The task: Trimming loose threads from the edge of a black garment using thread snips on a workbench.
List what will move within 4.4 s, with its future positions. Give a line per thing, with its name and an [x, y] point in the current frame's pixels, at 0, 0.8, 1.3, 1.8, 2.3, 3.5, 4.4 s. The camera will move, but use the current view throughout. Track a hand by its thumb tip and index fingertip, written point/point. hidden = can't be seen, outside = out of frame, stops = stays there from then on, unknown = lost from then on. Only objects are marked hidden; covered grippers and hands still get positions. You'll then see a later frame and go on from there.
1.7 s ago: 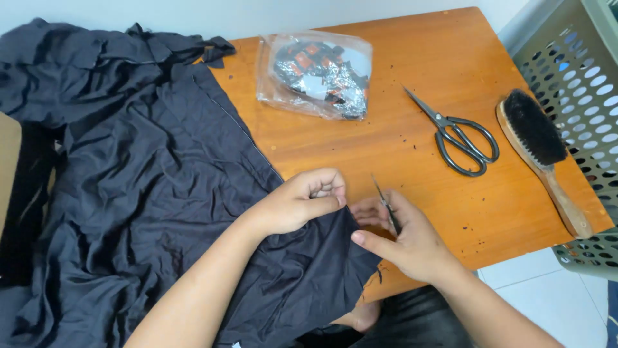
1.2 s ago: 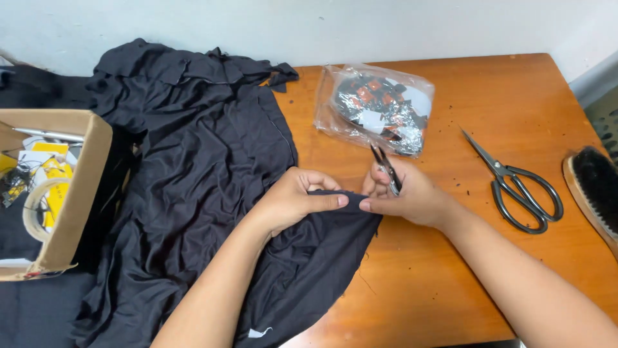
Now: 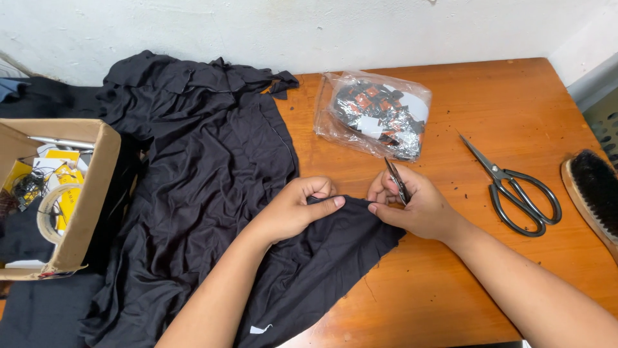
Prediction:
small metal thread snips: [397, 181] [393, 180] [396, 173] [388, 182] [393, 183] [381, 199] [376, 208]
left hand: [343, 201]/[313, 205] [331, 183]/[345, 197] [338, 204]/[356, 227] [358, 211]/[349, 192] [357, 206]/[356, 180] [366, 210]/[339, 176] [368, 212]/[341, 162]
right hand: [372, 209]/[394, 194] [372, 206]/[391, 191] [377, 206]/[395, 187] [365, 219]/[386, 196] [366, 222]/[387, 198] [389, 182]/[377, 214] [378, 189]/[390, 228]

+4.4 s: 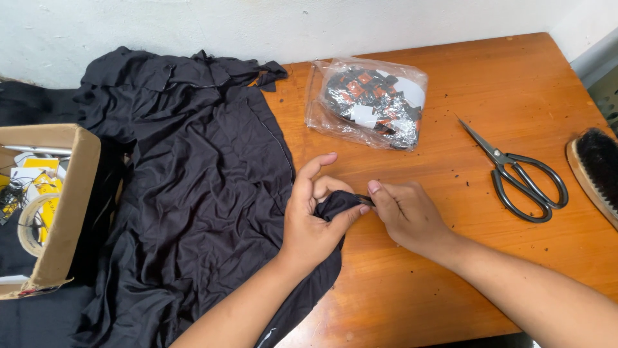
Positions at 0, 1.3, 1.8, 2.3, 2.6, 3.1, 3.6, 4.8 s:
small metal thread snips: [373, 201] [371, 203] [372, 202] [372, 203] [371, 204] [386, 197] [395, 185] [374, 190]
left hand: [365, 207]/[334, 155] [367, 210]/[334, 148] [369, 210]/[334, 148] [370, 213]/[337, 149] [370, 213]/[339, 150] [367, 209]/[333, 147] [327, 182]/[327, 180] [355, 195]/[319, 206]
right hand: [374, 182]/[388, 222] [375, 185]/[376, 219] [377, 186]/[378, 218] [375, 186]/[378, 222] [374, 185]/[380, 222] [371, 223]/[365, 204] [372, 210]/[385, 204] [375, 188]/[372, 199]

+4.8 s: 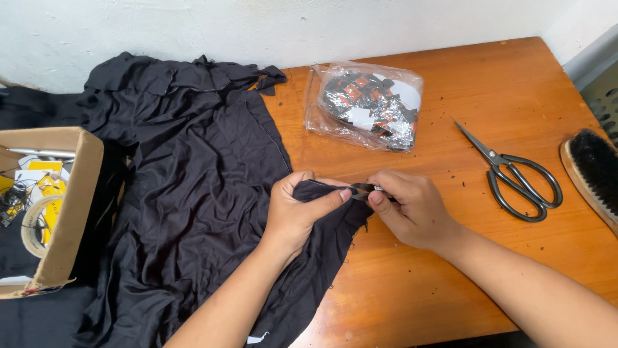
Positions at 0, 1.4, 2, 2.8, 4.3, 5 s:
small metal thread snips: [371, 189] [368, 192] [368, 192] [367, 193] [386, 186] [380, 189]
left hand: [352, 195]/[317, 205] [352, 199]/[318, 210] [347, 200]/[316, 211] [347, 200]/[314, 213] [348, 186]/[345, 206] [361, 201]/[340, 205]
right hand: [372, 188]/[369, 198] [368, 188]/[377, 203] [367, 187]/[376, 203] [367, 190]/[375, 202] [362, 196]/[359, 193] [360, 196]/[360, 202]

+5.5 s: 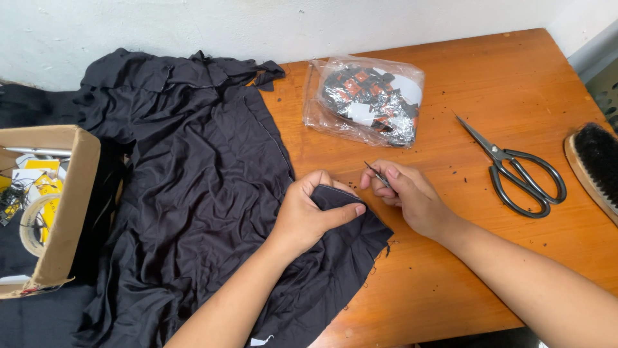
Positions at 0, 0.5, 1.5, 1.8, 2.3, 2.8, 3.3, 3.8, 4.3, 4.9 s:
small metal thread snips: [381, 178] [369, 195] [367, 198] [367, 199] [367, 200] [367, 199] [366, 199] [365, 200] stops
right hand: [388, 166]/[364, 186] [375, 173]/[396, 209] [374, 175]/[397, 211] [373, 176]/[397, 211] [373, 177]/[397, 212] [373, 176]/[399, 213] [374, 176]/[398, 213] [372, 178]/[395, 214] [370, 181]/[385, 217] [369, 182]/[382, 218]

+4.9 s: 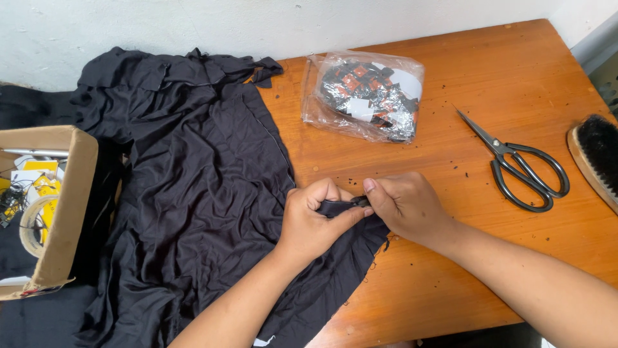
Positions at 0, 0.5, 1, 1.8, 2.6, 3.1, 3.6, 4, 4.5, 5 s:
small metal thread snips: [364, 200] [365, 197] [364, 198] [363, 199] [362, 199] [381, 174] [385, 185] [393, 178] [393, 177] [400, 179]
left hand: [366, 206]/[336, 215] [368, 208]/[339, 214] [367, 206]/[336, 214] [368, 207]/[338, 212] [366, 206]/[336, 212] [370, 206]/[341, 213] [359, 193]/[326, 199] [327, 177]/[309, 191] [341, 199]/[332, 174] [314, 158]/[315, 178]
right hand: [369, 178]/[383, 214] [371, 177]/[382, 212] [370, 178]/[380, 212] [367, 178]/[385, 212] [364, 179]/[382, 212] [390, 148]/[374, 191] [359, 209]/[371, 206] [376, 208]/[386, 204] [378, 206]/[389, 202] [386, 204]/[396, 204]

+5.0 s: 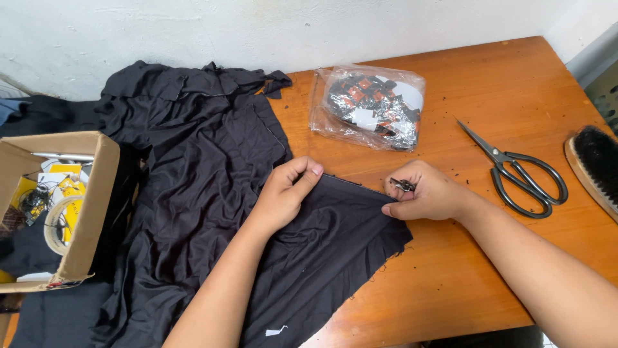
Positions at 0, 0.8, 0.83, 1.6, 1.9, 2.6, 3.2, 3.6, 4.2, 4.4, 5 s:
small metal thread snips: [403, 185] [395, 189] [395, 189] [383, 190] [381, 191] [377, 192] stops
left hand: [321, 164]/[322, 183] [357, 198]/[330, 191] [357, 198]/[330, 192] [348, 197]/[318, 199] [353, 198]/[325, 200] [349, 199]/[322, 200] [356, 198]/[324, 199] [350, 200]/[321, 201] [356, 202]/[328, 203] stops
right hand: [389, 209]/[399, 209] [382, 214]/[399, 210] [381, 214]/[398, 210] [373, 192]/[364, 181] [368, 193]/[357, 181] [370, 190]/[353, 180] stops

